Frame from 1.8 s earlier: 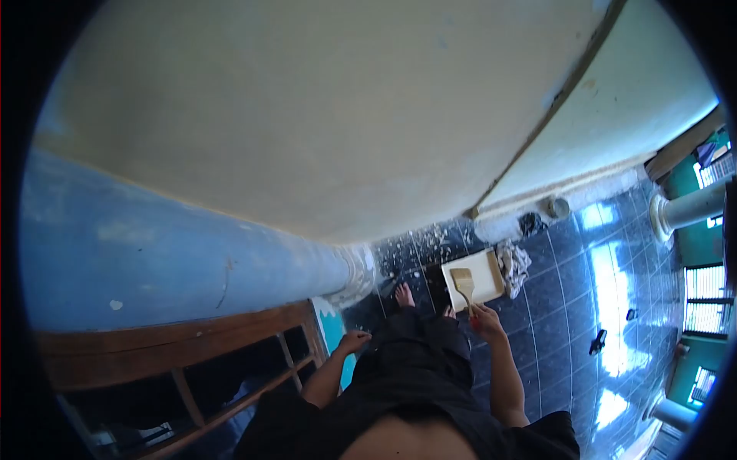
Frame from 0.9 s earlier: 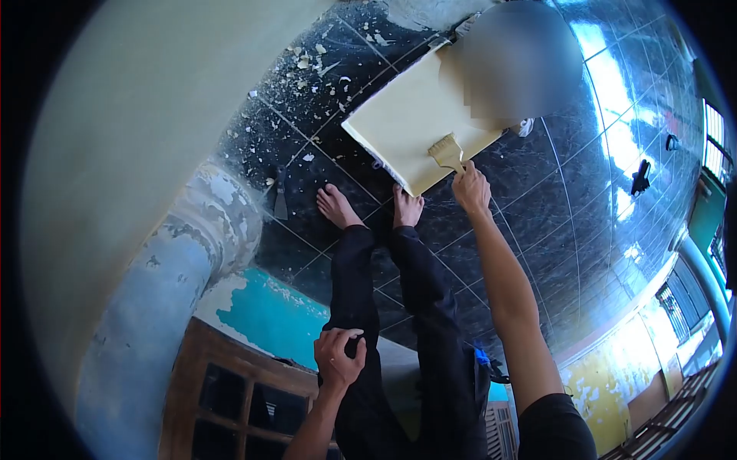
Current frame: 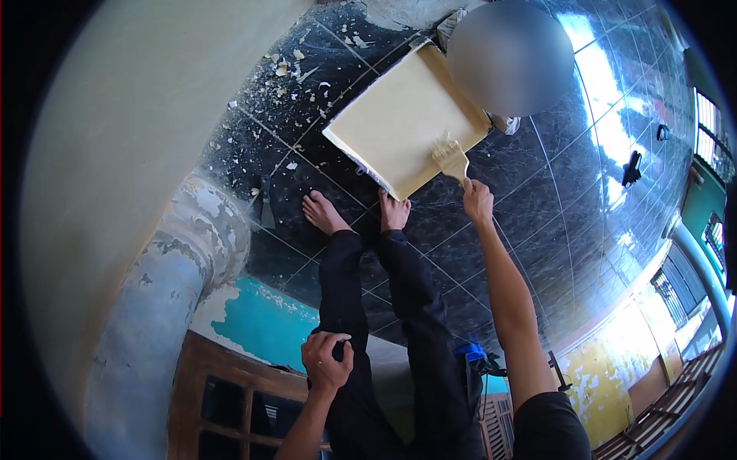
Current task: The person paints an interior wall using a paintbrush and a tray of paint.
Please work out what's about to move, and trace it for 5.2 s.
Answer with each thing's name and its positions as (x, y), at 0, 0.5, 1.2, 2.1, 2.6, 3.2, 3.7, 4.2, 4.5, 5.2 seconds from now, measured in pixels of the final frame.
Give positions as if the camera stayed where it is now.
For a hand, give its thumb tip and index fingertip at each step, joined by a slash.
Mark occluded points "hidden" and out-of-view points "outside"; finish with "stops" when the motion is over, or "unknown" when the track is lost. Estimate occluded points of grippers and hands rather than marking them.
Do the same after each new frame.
paintbrush with red-tipped handle: (456, 167) (461, 179) (451, 178) (498, 201) hidden hidden hidden hidden hidden hidden
right hand: (468, 177)/(465, 184) (473, 190)/(472, 195) (463, 196)/(460, 186) (514, 228)/(498, 234) unknown

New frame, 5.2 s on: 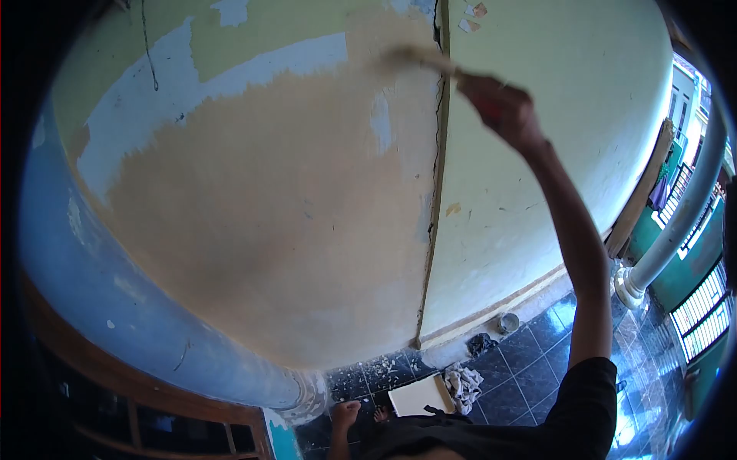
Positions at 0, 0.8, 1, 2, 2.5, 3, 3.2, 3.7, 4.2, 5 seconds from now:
paintbrush with red-tipped handle: (441, 66) (386, 177) (384, 43) (457, 34) (435, 48) (426, 88) (423, 45) (428, 110) (427, 108) (427, 150)
right hand: (467, 100)/(462, 90) (401, 186)/(393, 178) (403, 83)/(391, 72) (468, 47)/(478, 48) (445, 53)/(454, 57) (437, 81)/(446, 83) (434, 48)/(446, 53) (441, 99)/(447, 103) (434, 108)/(436, 108) (428, 167)/(429, 170)

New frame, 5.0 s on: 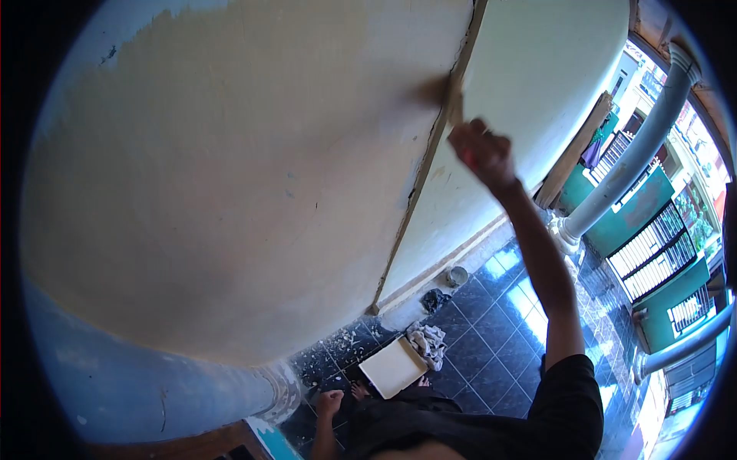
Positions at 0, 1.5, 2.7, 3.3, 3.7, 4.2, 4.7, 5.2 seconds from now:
paintbrush with red-tipped handle: (457, 113) (456, 145) (402, 228) (401, 232) (411, 223) (460, 115) (497, 34) (517, 5)
left hand: (342, 392)/(339, 392) (346, 396)/(344, 394) (362, 391)/(361, 389) (362, 393)/(360, 390) (364, 388)/(363, 385) (358, 379)/(355, 377) (355, 379)/(352, 377) (351, 375)/(346, 373)
right hand: (455, 131)/(461, 135) (449, 168)/(455, 176) (405, 236)/(408, 239) (405, 245)/(405, 250) (417, 233)/(420, 238) (456, 148)/(454, 143) (491, 58)/(501, 60) (522, 3)/(531, 1)

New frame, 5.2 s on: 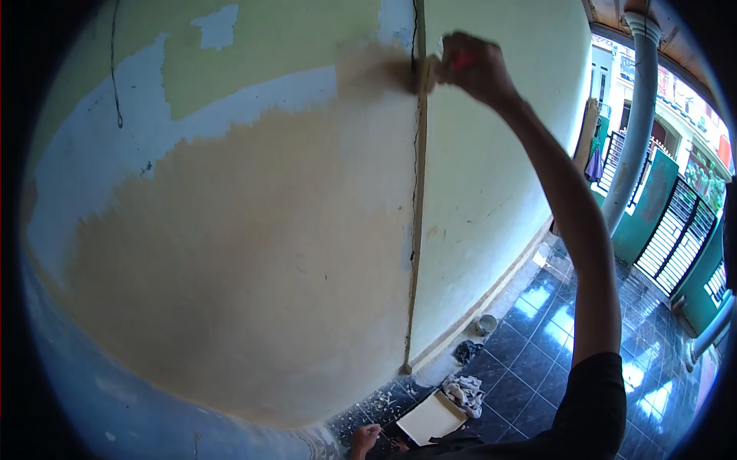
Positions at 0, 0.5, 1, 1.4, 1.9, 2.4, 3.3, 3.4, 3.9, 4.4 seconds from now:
paintbrush with red-tipped handle: (435, 72) (445, 56) (440, 29) (451, 55) (446, 65) (422, 71) (411, 136) (426, 76) (377, 165) (362, 248)
right hand: (439, 68)/(445, 64) (453, 61)/(460, 57) (453, 49)/(460, 42) (470, 54)/(475, 57) (458, 62)/(466, 65) (436, 101)/(436, 95) (436, 139)/(430, 134) (453, 104)/(451, 96) (400, 167)/(395, 162) (374, 242)/(368, 235)

